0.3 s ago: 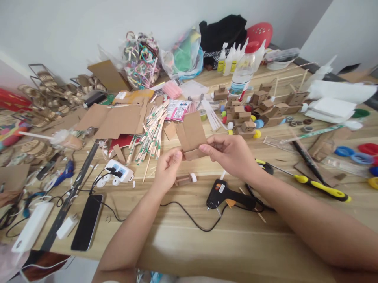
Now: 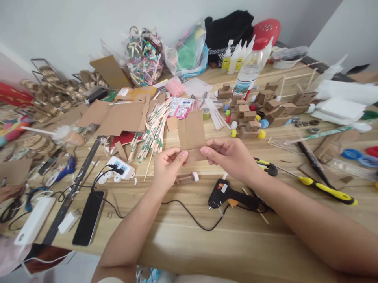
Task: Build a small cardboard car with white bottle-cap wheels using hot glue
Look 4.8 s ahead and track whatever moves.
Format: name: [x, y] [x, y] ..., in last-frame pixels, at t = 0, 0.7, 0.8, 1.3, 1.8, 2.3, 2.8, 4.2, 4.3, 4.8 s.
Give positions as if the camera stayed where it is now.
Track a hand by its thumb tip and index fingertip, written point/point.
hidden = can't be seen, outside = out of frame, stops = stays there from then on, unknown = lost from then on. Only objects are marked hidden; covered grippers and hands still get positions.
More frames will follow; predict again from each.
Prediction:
brown cardboard panel with side tab: [192, 135] [194, 138] [194, 138] [195, 141] [187, 149] [190, 154] [186, 150] [187, 172] [188, 174] [193, 191]
left hand: [197, 149]/[186, 159] [196, 153]/[183, 165] [196, 152]/[183, 166] [195, 158]/[185, 166] [191, 169]/[177, 178] [184, 164]/[181, 153] [179, 163]/[177, 167] [183, 184]/[182, 177] [183, 185]/[184, 176] [178, 182]/[184, 180]
right hand: [193, 150]/[203, 158] [194, 154]/[205, 160] [193, 156]/[204, 161] [190, 158]/[198, 161] [181, 176]/[188, 173] [189, 155]/[195, 162] [183, 161]/[190, 167] [187, 173]/[185, 179] [190, 175]/[181, 178] [194, 180]/[181, 178]

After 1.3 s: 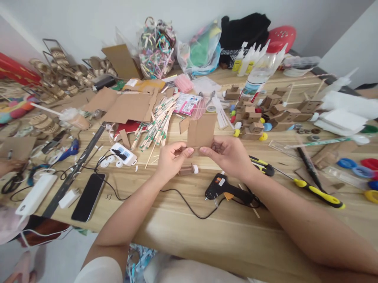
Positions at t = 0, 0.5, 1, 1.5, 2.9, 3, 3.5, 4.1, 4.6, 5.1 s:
brown cardboard panel with side tab: [200, 133] [192, 140] [194, 145] [190, 142] [188, 164] [188, 166] [191, 182] [192, 185] [192, 182] [186, 190]
small cardboard car chassis with white wheels: [186, 170] [186, 170] [186, 170] [186, 170] [186, 171] [186, 171] [177, 171] stops
left hand: [199, 147]/[188, 156] [195, 158]/[179, 166] [188, 153]/[185, 144] [181, 155]/[178, 158] [182, 176]/[181, 169] [182, 177]/[183, 168] [177, 173]/[183, 172] [180, 173]/[183, 173] stops
right hand: [194, 148]/[201, 153] [183, 164]/[189, 164] [193, 146]/[198, 154] [186, 152]/[192, 158] [187, 165]/[184, 171] [190, 167]/[181, 170] [193, 172]/[181, 169] [198, 180]/[183, 168] [181, 183]/[184, 169] [189, 178]/[175, 184]

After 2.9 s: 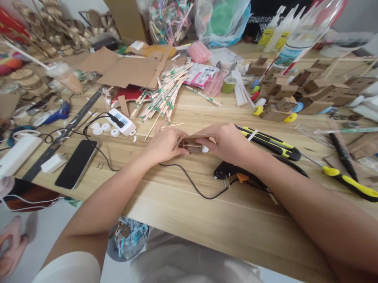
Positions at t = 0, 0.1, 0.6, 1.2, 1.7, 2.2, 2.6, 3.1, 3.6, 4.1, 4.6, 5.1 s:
brown cardboard panel with side tab: [196, 139] [197, 141] [199, 159] [199, 161] [199, 158] [193, 165] [200, 157] [210, 134] [208, 128] [212, 124] [206, 112] [202, 107]
small cardboard car chassis with white wheels: [193, 147] [193, 147] [184, 146] [186, 146] [188, 146] [189, 146] [191, 143] [201, 147] [201, 146] [198, 146] [196, 151] [196, 151]
left hand: [187, 153]/[187, 145] [187, 154]/[190, 144] [182, 149]/[188, 149] [184, 149]/[189, 150] [187, 149]/[189, 151] [186, 149]/[187, 152] [189, 150]/[192, 146] [193, 149]/[193, 144] [193, 146]/[189, 145] [190, 151]/[191, 138] [183, 124]/[184, 124] [178, 122]/[180, 124]
right hand: [195, 140]/[191, 146] [199, 142]/[187, 145] [203, 147]/[188, 144] [207, 156]/[190, 142] [186, 158]/[190, 146] [199, 152]/[180, 158] [199, 149]/[184, 150] [188, 141]/[191, 141] [187, 135]/[188, 136] [193, 131]/[193, 133] [181, 123]/[190, 114] [179, 122]/[188, 107]

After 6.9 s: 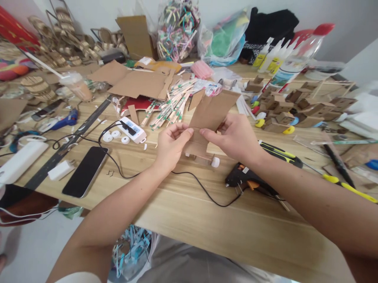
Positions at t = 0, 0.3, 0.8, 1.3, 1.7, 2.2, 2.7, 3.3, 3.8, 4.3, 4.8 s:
brown cardboard panel with side tab: [209, 116] [206, 115] [202, 116] [206, 117] [208, 121] [213, 134] [213, 145] [220, 157] [219, 167] [218, 169] [215, 171]
left hand: [193, 130]/[185, 131] [194, 130]/[185, 131] [192, 126]/[185, 131] [196, 128]/[187, 133] [201, 132]/[188, 134] [206, 145]/[196, 143] [209, 147]/[198, 140] [211, 153]/[202, 149] [219, 147]/[206, 150] [219, 153]/[209, 155] [220, 153]/[207, 157]
right hand: [197, 132]/[198, 132] [190, 137]/[192, 131] [189, 132]/[193, 133] [199, 134]/[195, 140] [206, 136]/[201, 141] [215, 145]/[216, 151] [218, 145]/[221, 149] [222, 152]/[222, 154] [222, 148]/[210, 147] [212, 149]/[216, 158] [212, 150]/[217, 156]

